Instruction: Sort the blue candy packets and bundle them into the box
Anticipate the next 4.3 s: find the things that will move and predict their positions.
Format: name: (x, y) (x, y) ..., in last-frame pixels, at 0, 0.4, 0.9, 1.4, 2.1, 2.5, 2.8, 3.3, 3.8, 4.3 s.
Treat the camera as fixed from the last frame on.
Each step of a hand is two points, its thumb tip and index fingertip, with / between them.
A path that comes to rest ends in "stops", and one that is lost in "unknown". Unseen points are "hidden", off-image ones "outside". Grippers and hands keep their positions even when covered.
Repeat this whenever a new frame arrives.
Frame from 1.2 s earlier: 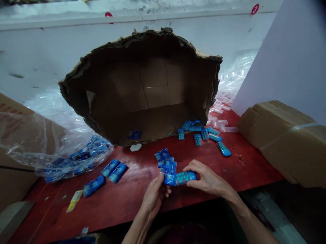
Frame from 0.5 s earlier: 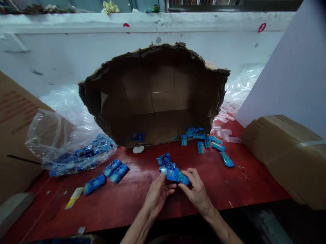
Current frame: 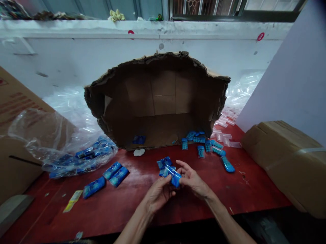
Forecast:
blue candy wrapper: (172, 175) (175, 175) (129, 169) (129, 166) stops
blue candy wrapper: hidden hidden (170, 176) (168, 176) (167, 167) (169, 165) (169, 172) (169, 172) stops
blue-capped candy case: (184, 144) (184, 144) (184, 144) (184, 144) (184, 144) (184, 144) (184, 148) (183, 159) (181, 168) (182, 170)
left hand: (171, 176)/(175, 176) (175, 177)/(178, 174) (127, 174)/(136, 172) (163, 173)/(163, 178) (171, 165)/(171, 171) (168, 164)/(168, 169) (163, 167)/(164, 174) (164, 169)/(165, 176) (164, 171)/(167, 179) (164, 170)/(167, 178)
right hand: (179, 181)/(176, 162) (180, 181)/(177, 164) (175, 173)/(173, 170) (174, 172)/(172, 176) (172, 164)/(174, 171) (176, 152)/(177, 151) (180, 144)/(182, 138) (185, 158)/(185, 150) (182, 167)/(184, 159) (182, 173)/(188, 163)

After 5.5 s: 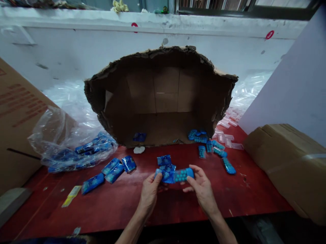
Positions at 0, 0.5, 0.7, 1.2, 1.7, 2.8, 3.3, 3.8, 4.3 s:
blue candy wrapper: (167, 177) (167, 178) (166, 177) (166, 178) (166, 178) (172, 180) (173, 183) (146, 171) (117, 177)
blue-capped candy case: (184, 175) (186, 178) (184, 179) (182, 182) (181, 184) (177, 184) hidden hidden hidden
left hand: (163, 174)/(165, 178) (162, 173)/(163, 180) (161, 173)/(163, 180) (162, 175)/(165, 181) (161, 173)/(164, 176) (170, 176)/(177, 179) (174, 179)/(182, 183) (142, 175)/(149, 174) (158, 176)/(159, 178)
right hand: (188, 176)/(190, 167) (192, 176)/(195, 172) (190, 177)/(193, 175) (187, 180)/(190, 179) (185, 182)/(187, 180) (182, 182)/(179, 172) (183, 185)/(181, 170) (178, 176)/(175, 171) (175, 172)/(172, 175)

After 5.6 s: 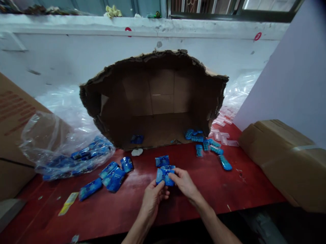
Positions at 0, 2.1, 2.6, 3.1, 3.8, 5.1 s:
blue candy wrapper: (166, 176) hidden (169, 176) (166, 179) (162, 183) (160, 185)
blue-capped candy case: hidden (211, 179) (190, 176) (190, 176) (180, 181) (179, 186)
right hand: (170, 173)/(168, 174) (208, 142)/(207, 139) (178, 143)/(181, 141) (181, 155)/(179, 146) (179, 181)/(174, 175) (177, 192)/(172, 183)

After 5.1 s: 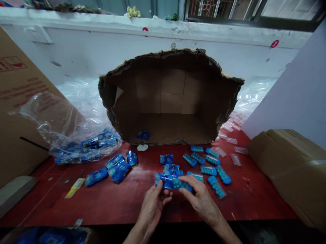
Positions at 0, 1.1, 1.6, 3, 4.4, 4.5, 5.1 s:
blue candy wrapper: (165, 181) (166, 182) (167, 184) (167, 187) (172, 189) (172, 190) (144, 182)
blue-capped candy case: (182, 184) (185, 187) (186, 187) (185, 191) (177, 194) hidden hidden
left hand: (163, 181)/(165, 187) (165, 181)/(168, 188) (166, 182)/(169, 188) (165, 184)/(168, 188) (175, 187)/(181, 188) (176, 188)/(181, 188) (116, 171)/(128, 166)
right hand: (182, 190)/(178, 180) (186, 187)/(183, 180) (187, 187)/(183, 179) (185, 191)/(182, 183) (183, 194)/(178, 175) (184, 194)/(178, 175) (182, 173)/(178, 170)

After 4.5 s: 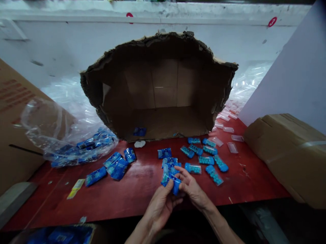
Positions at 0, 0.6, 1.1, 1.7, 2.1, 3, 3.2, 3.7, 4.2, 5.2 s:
blue candy wrapper: (171, 182) (143, 178) (122, 174) stops
blue candy wrapper: hidden (172, 170) (169, 170) (168, 172) (168, 171) (173, 171) (172, 172) (171, 175) (166, 174) (165, 174)
blue-capped candy case: (193, 168) (193, 168) (193, 168) (193, 168) (193, 168) (195, 162) (196, 162) (192, 164) (190, 167) (188, 171)
left hand: (173, 181)/(179, 180) (113, 170)/(124, 164) (164, 178)/(165, 179) (170, 173)/(170, 174) (172, 171)/(171, 174) (168, 173)/(168, 179) (168, 173)/(169, 178) (170, 173)/(171, 179) (167, 173)/(167, 178) (167, 175)/(168, 178)
right hand: (181, 186)/(175, 168) (179, 165)/(176, 163) (176, 167)/(174, 169) (172, 170)/(171, 169) (173, 167)/(174, 175) (193, 161)/(192, 155) (194, 163)/(193, 159) (188, 168)/(189, 162) (188, 175)/(189, 164) (186, 177)/(189, 168)

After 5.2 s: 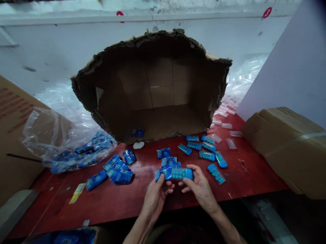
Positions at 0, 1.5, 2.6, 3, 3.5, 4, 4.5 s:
blue candy wrapper: (164, 175) (164, 178) (164, 175) (166, 177) (168, 179) (170, 180) (171, 183)
blue-capped candy case: (182, 174) (182, 177) (177, 181) (177, 184) (177, 182) (178, 185) (179, 187)
left hand: (166, 175)/(167, 178) (166, 176)/(167, 180) (169, 177)/(173, 181) (170, 178)/(176, 182) (174, 180)/(181, 182) (174, 183)/(182, 187) (177, 183)/(184, 188)
right hand: (184, 177)/(187, 167) (185, 181)/(186, 171) (179, 186)/(177, 176) (181, 187)/(178, 174) (179, 185)/(180, 173) (182, 186)/(179, 170) (183, 189)/(178, 170)

